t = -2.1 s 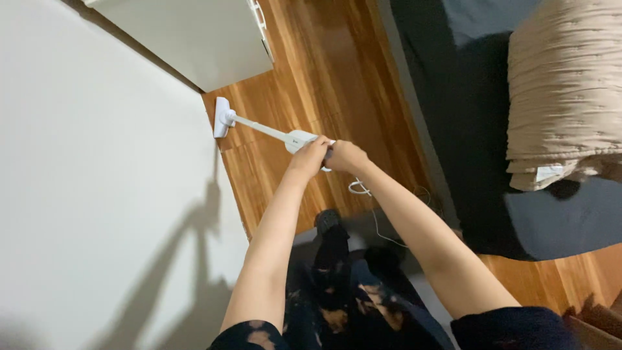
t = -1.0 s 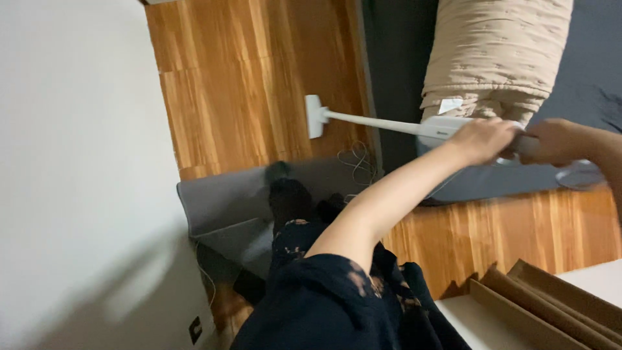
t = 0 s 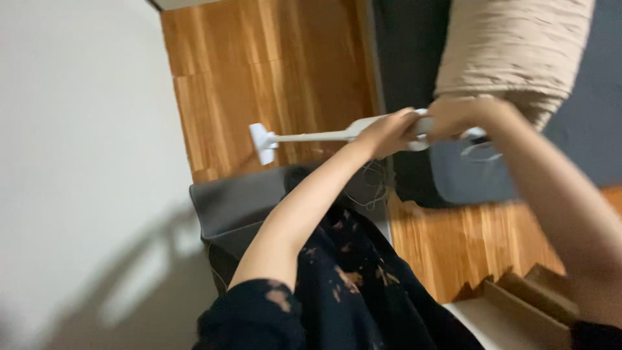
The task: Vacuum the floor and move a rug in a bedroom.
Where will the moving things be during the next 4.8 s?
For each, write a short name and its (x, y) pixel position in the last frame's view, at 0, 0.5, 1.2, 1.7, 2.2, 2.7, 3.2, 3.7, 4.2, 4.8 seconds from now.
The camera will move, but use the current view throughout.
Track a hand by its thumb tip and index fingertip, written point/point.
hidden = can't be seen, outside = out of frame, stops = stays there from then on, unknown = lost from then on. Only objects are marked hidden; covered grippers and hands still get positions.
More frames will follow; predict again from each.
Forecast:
white corded stick vacuum: (360, 129) (467, 150) (250, 97) (200, 49) (356, 129) (374, 129) outside outside outside outside
left hand: (415, 138)/(427, 115) (536, 163)/(551, 152) (285, 106)/(293, 97) (205, 87)/(205, 82) (350, 139)/(355, 133) (382, 163)/(398, 163) (289, 19)/(300, 17) outside outside outside
right hand: (434, 143)/(440, 142) (559, 192)/(573, 192) (291, 116)/(301, 124) (228, 64)/(232, 72) (386, 157)/(390, 169) (373, 173)/(389, 168) (310, 32)/(323, 41) outside outside outside

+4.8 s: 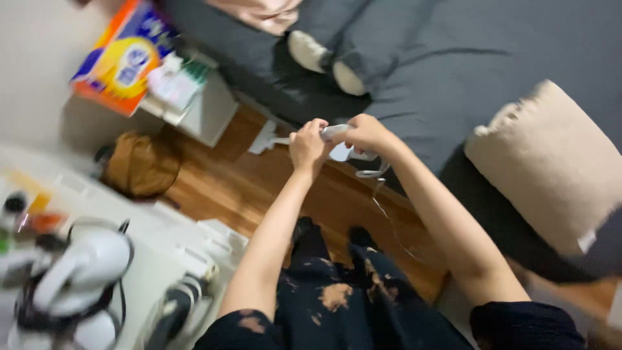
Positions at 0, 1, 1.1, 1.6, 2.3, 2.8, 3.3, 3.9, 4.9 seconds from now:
white corded stick vacuum: (336, 146) (515, 329) outside outside (600, 326) (613, 301) outside (603, 304) outside
left hand: (338, 136)/(325, 125) (545, 347)/(560, 339) outside outside outside outside outside outside outside
right hand: (335, 137)/(347, 146) outside outside outside outside outside (604, 312)/outside outside outside

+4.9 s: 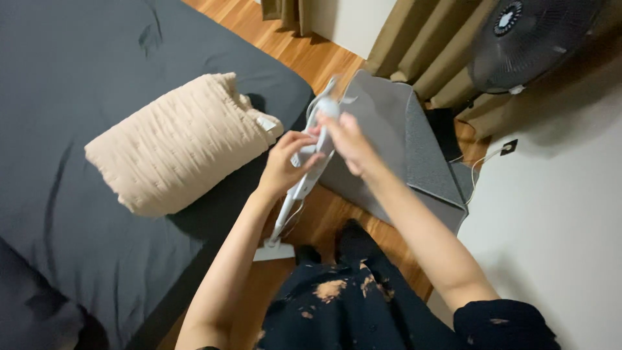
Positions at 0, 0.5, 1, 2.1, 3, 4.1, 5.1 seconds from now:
white corded stick vacuum: (306, 178) outside outside outside outside outside outside
left hand: (319, 162)/(317, 143) (430, 28)/outside outside outside outside outside outside
right hand: (321, 114)/(319, 123) outside unknown

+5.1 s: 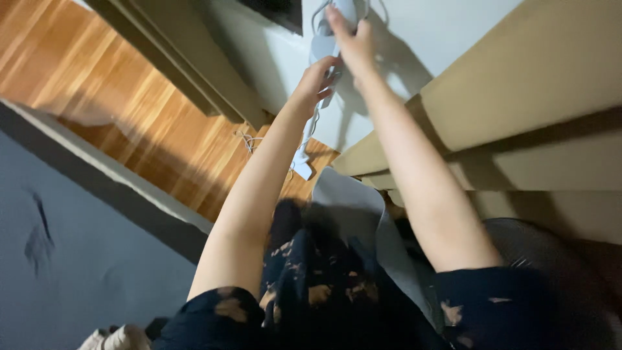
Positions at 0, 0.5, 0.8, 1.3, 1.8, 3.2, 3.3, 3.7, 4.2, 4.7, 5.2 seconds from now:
white corded stick vacuum: (324, 55) (346, 56) (359, 70) (324, 58) (321, 60) (303, 166) stops
gray rug: (355, 214) (355, 214) (355, 214) (355, 214) (355, 214) (355, 214) (355, 214) (355, 214) (355, 214) (387, 282) (377, 300)
left hand: (333, 60)/(341, 60) (352, 85)/(332, 73) (338, 113)/(320, 98) (304, 108)/(296, 98) (294, 107)/(287, 99) (387, 306)/(388, 298) (398, 320)/(396, 311) outside outside/(387, 348) outside outside/(368, 348)
right hand: (329, 14)/(341, 16) (354, 61)/(382, 44) (379, 46)/(420, 36) (342, 18)/outside (324, 22)/outside outside outside outside outside outside outside

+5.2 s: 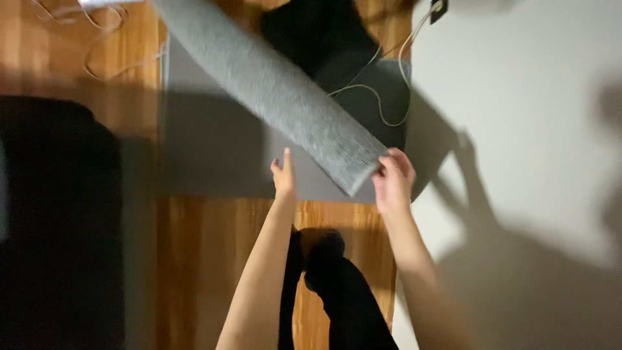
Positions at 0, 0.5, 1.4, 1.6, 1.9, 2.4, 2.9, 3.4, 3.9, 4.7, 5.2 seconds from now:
gray rug: (287, 112) (286, 184) (305, 268) (309, 288) (312, 314) (281, 312) (288, 344) outside outside outside (273, 338)
left hand: (292, 152)/(280, 158) (259, 240)/(268, 235) outside outside outside outside outside outside outside outside outside
right hand: (384, 160)/(389, 155) (455, 283)/(460, 260) outside outside outside outside outside outside outside outside outside

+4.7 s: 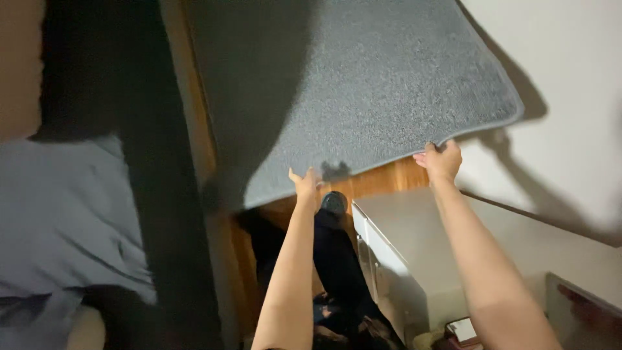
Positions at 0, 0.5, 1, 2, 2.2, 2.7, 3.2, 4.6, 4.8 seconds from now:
gray rug: (326, 83) (335, 92) (329, 83) (307, 47) stops
left hand: (311, 170)/(291, 170) (329, 178)/(324, 173) (353, 177)/(345, 169) (280, 165)/(276, 159) (246, 136)/(242, 142) outside outside unknown
right hand: (428, 144)/(431, 142) (414, 158)/(421, 157) (414, 166)/(428, 160) (358, 173)/(365, 168) (346, 139)/(348, 140) outside outside unknown

